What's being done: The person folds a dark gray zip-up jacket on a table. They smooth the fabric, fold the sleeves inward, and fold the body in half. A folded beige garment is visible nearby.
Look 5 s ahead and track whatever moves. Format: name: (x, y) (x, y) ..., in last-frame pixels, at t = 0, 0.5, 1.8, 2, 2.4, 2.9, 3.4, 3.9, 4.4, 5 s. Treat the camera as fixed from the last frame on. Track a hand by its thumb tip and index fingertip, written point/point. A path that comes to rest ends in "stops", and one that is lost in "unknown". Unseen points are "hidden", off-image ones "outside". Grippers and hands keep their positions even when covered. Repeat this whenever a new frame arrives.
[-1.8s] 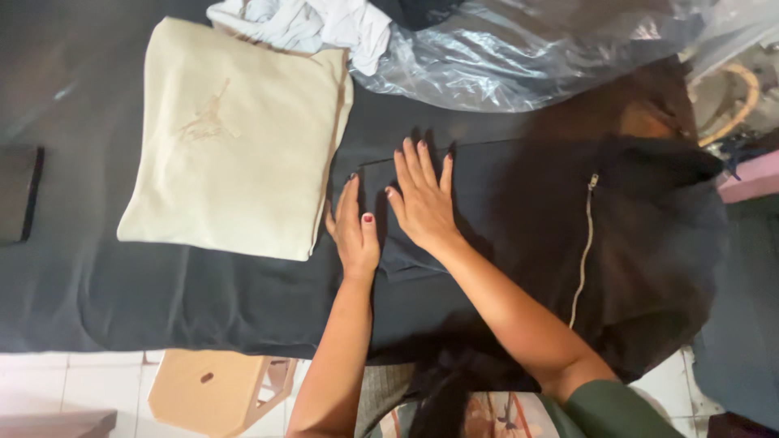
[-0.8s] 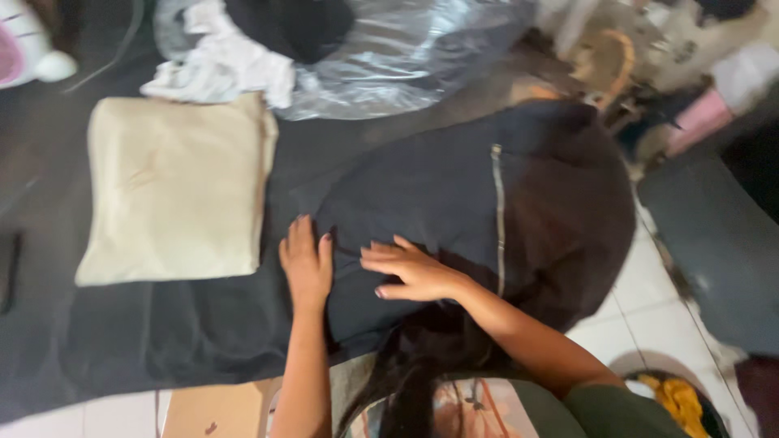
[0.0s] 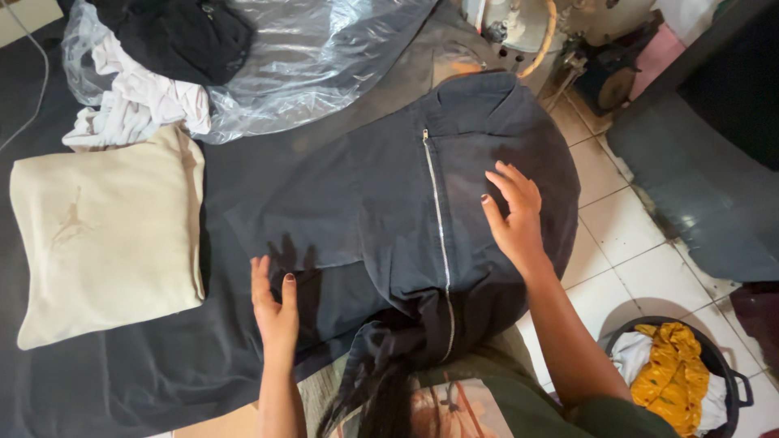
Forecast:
dark gray zip-up jacket: (432, 219) (431, 217) (424, 247) (416, 246) (421, 249) (409, 56) (430, 160) (394, 212) (390, 209) (386, 259)
left hand: (288, 278)/(267, 257) (366, 264)/(353, 249) (307, 213)/(294, 186) (338, 199)/(312, 167) (315, 246)/(306, 230) outside (96, 257)/(111, 236) (300, 200)/(293, 191) (268, 224)/(256, 222) (254, 276)/(236, 262)
right hand: (485, 198)/(489, 176) (470, 229)/(473, 207) (484, 159)/(503, 129) (484, 159)/(503, 132) (567, 207)/(575, 201) outside (615, 214)/(597, 178) (494, 144)/(487, 128) (522, 158)/(532, 159) (492, 175)/(492, 158)

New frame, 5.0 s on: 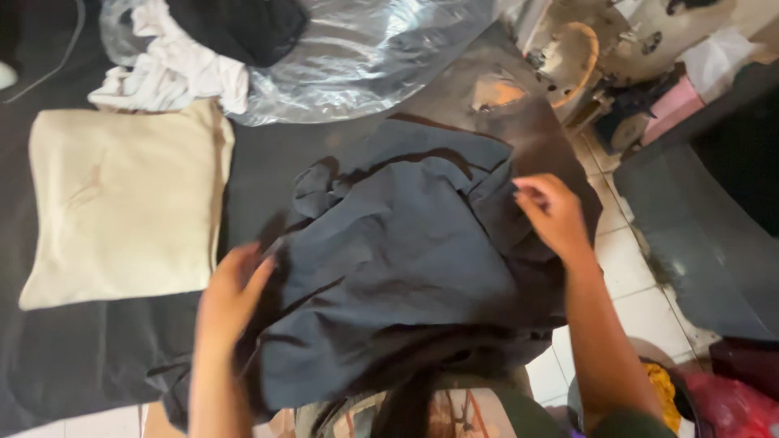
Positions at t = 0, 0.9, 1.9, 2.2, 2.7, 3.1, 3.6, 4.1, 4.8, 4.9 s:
dark gray zip-up jacket: (402, 268) (409, 212) (410, 230) (410, 230) (403, 227) (416, 217) (406, 216) stops
left hand: (270, 265)/(254, 250) (202, 93)/(196, 101) (295, 161)/(265, 146) (293, 164)/(264, 149) (300, 188)/(266, 172) (292, 196)/(262, 178) (289, 200)/(260, 184) stops
right hand: (518, 199)/(519, 183) (593, 48)/(598, 38) (454, 151)/(457, 131) (455, 152)/(457, 134) (498, 144)/(492, 128) (575, 53)/(579, 43) (501, 141)/(516, 118) (514, 154)/(527, 133) (518, 161)/(529, 141) (519, 161)/(530, 141)

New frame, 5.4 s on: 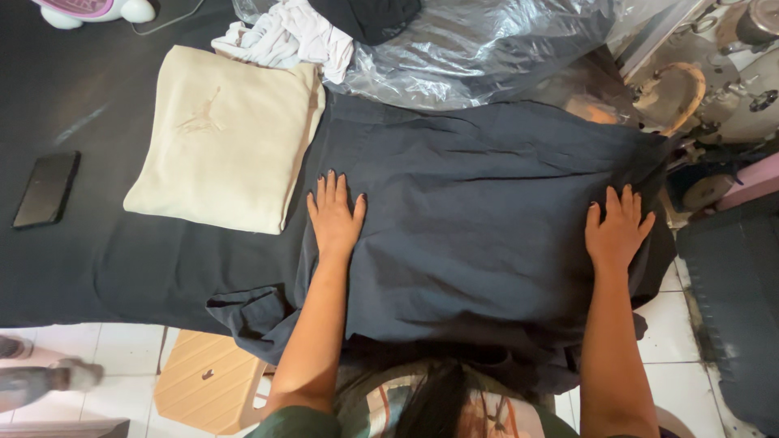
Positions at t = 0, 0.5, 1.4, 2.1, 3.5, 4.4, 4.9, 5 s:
left hand: (361, 196)/(340, 176) (360, 197)/(339, 176) (360, 197)/(338, 177) (443, 222)/(430, 190) (412, 230)/(392, 202) (370, 224)/(369, 209) (361, 225)/(364, 222) (361, 226)/(363, 222)
right hand: (595, 206)/(612, 190) (595, 206)/(611, 189) (596, 205)/(611, 189) (443, 230)/(450, 200) stops

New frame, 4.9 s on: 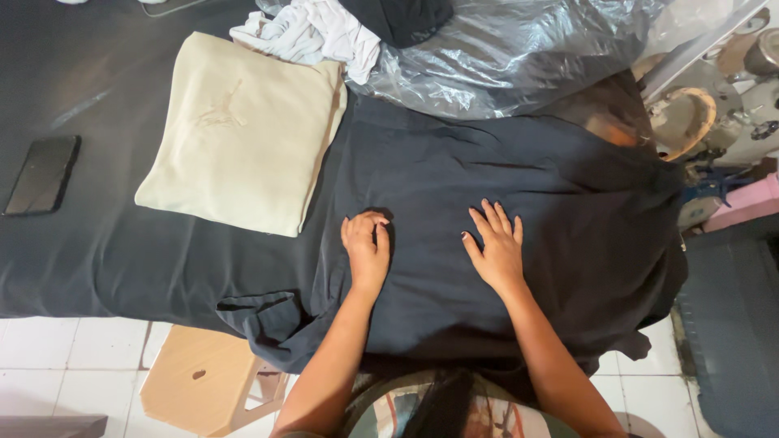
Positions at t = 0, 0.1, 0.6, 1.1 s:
left hand: (380, 226)/(384, 223) (380, 227)/(382, 223) (392, 225)/(387, 225) (385, 237)/(367, 216)

